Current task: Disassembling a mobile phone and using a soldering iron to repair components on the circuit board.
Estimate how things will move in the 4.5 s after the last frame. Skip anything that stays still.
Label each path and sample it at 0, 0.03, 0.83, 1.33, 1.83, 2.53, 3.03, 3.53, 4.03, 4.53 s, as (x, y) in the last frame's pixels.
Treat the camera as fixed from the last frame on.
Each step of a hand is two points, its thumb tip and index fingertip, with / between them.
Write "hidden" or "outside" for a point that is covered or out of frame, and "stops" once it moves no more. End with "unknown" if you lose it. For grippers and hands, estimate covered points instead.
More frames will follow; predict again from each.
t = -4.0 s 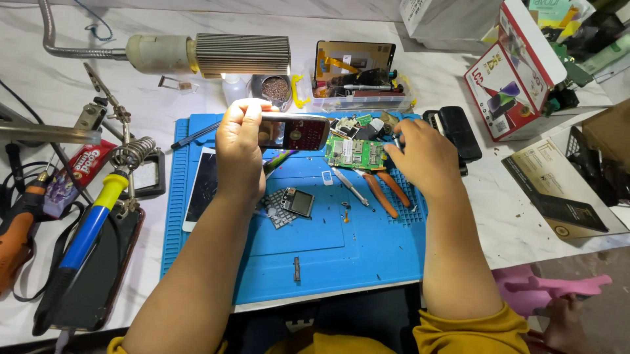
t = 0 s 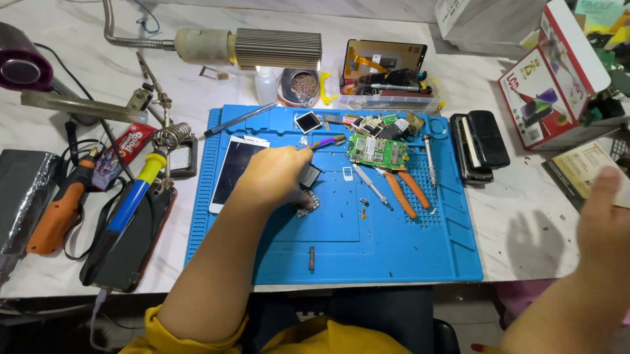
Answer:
green phone circuit board: (377, 151) (377, 151) (377, 151) (377, 151) (377, 151) (392, 157) (352, 210) stops
small metal-backed LCD module: (308, 176) (309, 176) (329, 148) (318, 143) (317, 134) (327, 147) (332, 144) (344, 137) (341, 124) (332, 134)
small dark LCD screen: hidden hidden hidden hidden hidden hidden (363, 147) (359, 148) (372, 125) (353, 147)
left hand: (310, 211)/(299, 174) (308, 211)/(299, 174) (336, 162)/(322, 139) (320, 157)/(307, 138) (314, 142)/(309, 135) (317, 166)/(320, 147) (325, 156)/(324, 142) (335, 138)/(333, 135) (332, 121)/(329, 123) (327, 121)/(327, 127)

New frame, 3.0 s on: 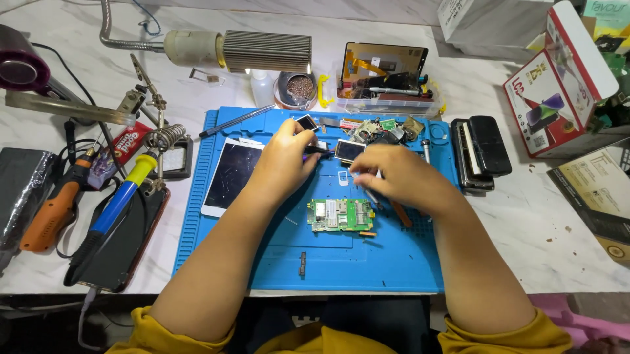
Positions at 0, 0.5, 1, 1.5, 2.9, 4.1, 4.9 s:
small metal-backed LCD module: (319, 147) (330, 140) (324, 126) (317, 136) (299, 160) (290, 152) (290, 152)
purple and green brush: (317, 151) (317, 151) (317, 151) (317, 151) (315, 167) (339, 125) (338, 124)
small dark LCD screen: (348, 150) (346, 151) (357, 128) (340, 150) hidden hidden hidden
left hand: (312, 158)/(311, 145) (320, 141)/(318, 137) (315, 123)/(313, 125) (312, 123)/(312, 129) (296, 145)/(290, 133) (450, 327)/(461, 301) unknown
right hand: (357, 179)/(356, 175) (346, 162)/(346, 143) (350, 147)/(360, 121) (337, 160)/(343, 132) (335, 169)/(326, 160) (369, 134)/(367, 123) (370, 129)/(373, 118)

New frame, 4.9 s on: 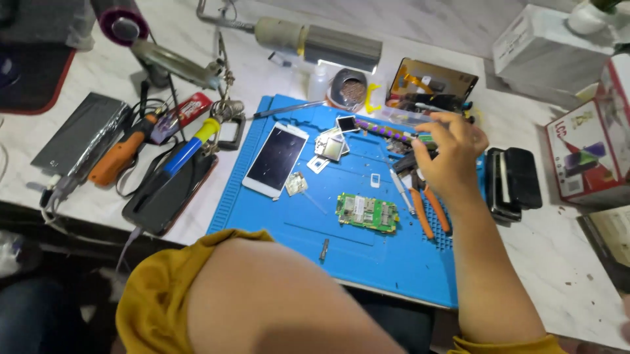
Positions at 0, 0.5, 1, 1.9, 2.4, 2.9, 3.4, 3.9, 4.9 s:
green phone circuit board: (366, 212) (366, 212) (366, 212) (366, 212) (366, 212) (366, 212) (366, 217) (374, 198) (373, 189)
blue and yellow soldering iron: (187, 152) (187, 152) (187, 152) (169, 150) (237, 173) (317, 121) (330, 134) (320, 125) (323, 119)
right hand: (413, 142)/(417, 132) (412, 144)/(413, 135) (412, 149)/(414, 138) (409, 150)/(409, 141) (404, 170)/(402, 162) (401, 203)/(400, 207) (381, 213)/(391, 200) (387, 207)/(388, 196) (404, 177)/(398, 178)

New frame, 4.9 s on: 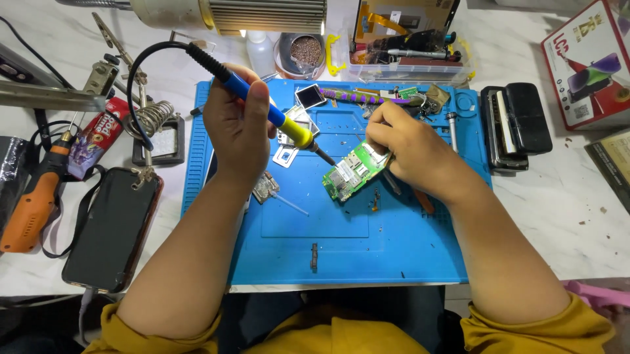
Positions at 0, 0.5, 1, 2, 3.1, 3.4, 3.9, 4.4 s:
green phone circuit board: (356, 170) (355, 193) (352, 153) (338, 173) stops
blue and yellow soldering iron: (269, 111) (267, 108) (281, 113) (284, 117) (288, 115) (287, 115) (284, 114) (289, 117)
left hand: (258, 86)/(262, 90) (249, 80)/(256, 85) (271, 89)/(271, 88) (283, 91)/(279, 92) (288, 94)/(282, 93) (286, 91)/(280, 89) stops
right hand: (390, 150)/(383, 155) (377, 169)/(374, 169) (379, 142)/(364, 139) (364, 155)/(344, 150) stops

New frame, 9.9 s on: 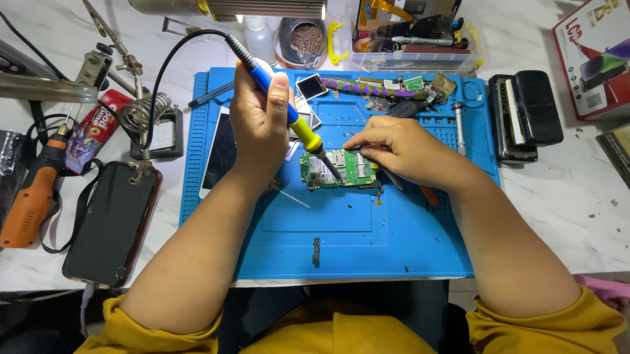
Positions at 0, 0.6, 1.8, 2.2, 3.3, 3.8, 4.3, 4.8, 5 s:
green phone circuit board: (340, 169) (339, 169) (339, 169) (338, 169) (338, 169) (338, 169) (337, 171) (355, 162) (358, 162)
blue and yellow soldering iron: (285, 108) (287, 109) (285, 110) (288, 111) (292, 112) (293, 114) (256, 101) (242, 98) (242, 97)
left hand: (282, 81)/(275, 78) (285, 82)/(277, 81) (283, 82)/(278, 87) (286, 83)/(280, 88) (290, 86)/(284, 89) (291, 85)/(285, 88) (242, 72)/(241, 71) (221, 73)/(221, 61) (222, 74)/(222, 63)
right hand: (364, 152)/(343, 148) (363, 152)/(343, 147) (363, 151)/(342, 148) (363, 152)/(342, 148) (363, 151)/(342, 147) (362, 150)/(341, 148) (364, 156)/(347, 149) (384, 144)/(371, 144) (387, 148)/(378, 155)

